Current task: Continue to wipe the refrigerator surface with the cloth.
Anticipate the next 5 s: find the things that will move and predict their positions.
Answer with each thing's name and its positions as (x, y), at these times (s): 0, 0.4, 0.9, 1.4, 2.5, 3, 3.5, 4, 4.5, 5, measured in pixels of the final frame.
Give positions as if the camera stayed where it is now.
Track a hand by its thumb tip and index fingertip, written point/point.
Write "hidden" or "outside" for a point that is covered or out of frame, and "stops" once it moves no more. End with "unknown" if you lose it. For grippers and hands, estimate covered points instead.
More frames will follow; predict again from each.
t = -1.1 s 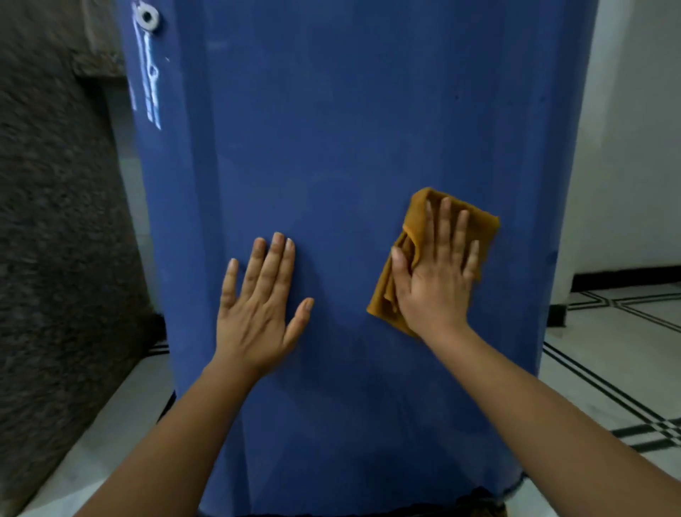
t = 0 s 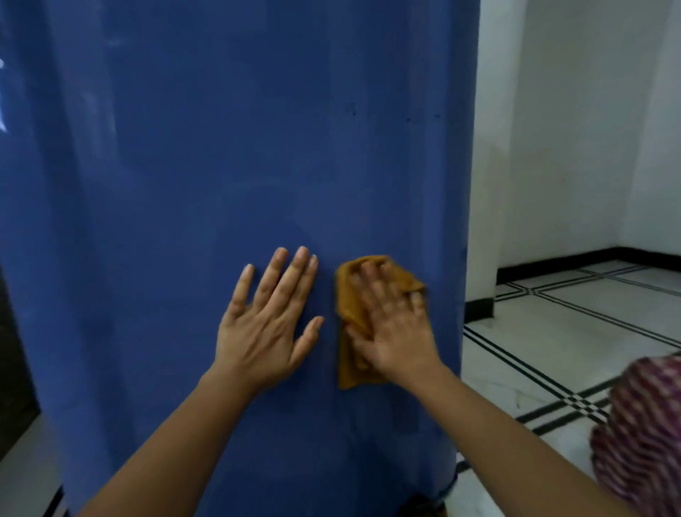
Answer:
mustard yellow cloth: (372, 314) (428, 331) (425, 386) (347, 397) (269, 500) (239, 481) (11, 458) outside outside outside
left hand: (316, 308)/(306, 254) (378, 350)/(371, 301) (372, 400)/(359, 350) (326, 397)/(306, 343) (243, 430)/(236, 445) (239, 441)/(239, 457) (15, 474)/outside (103, 514)/(60, 488) outside outside
right hand: (347, 320)/(360, 269) (411, 318)/(451, 292) (429, 369)/(439, 351) (335, 375)/(336, 378) (275, 445)/(266, 458) (255, 461)/(243, 448) (138, 431)/(130, 388) (174, 477)/(164, 429) outside/(158, 512) outside/(209, 504)

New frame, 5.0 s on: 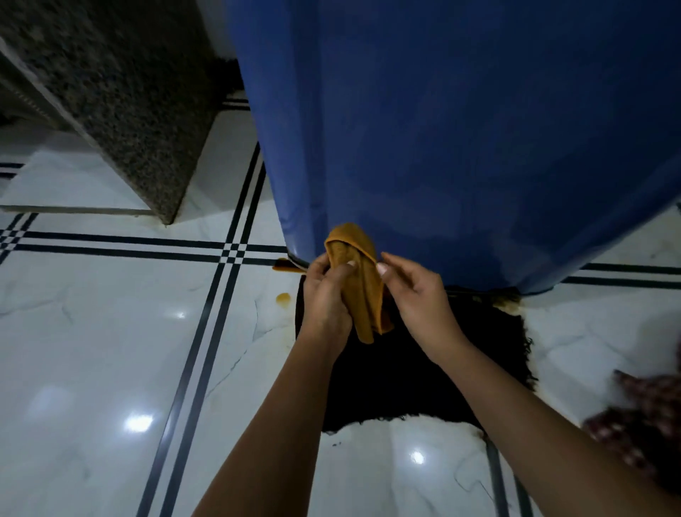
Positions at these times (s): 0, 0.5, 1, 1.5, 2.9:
mustard yellow cloth: (359, 279) (618, 199) outside outside outside
left hand: (353, 264)/(348, 254) (607, 136)/(615, 150) outside outside outside
right hand: (379, 263)/(377, 249) (646, 152)/(610, 161) outside outside outside

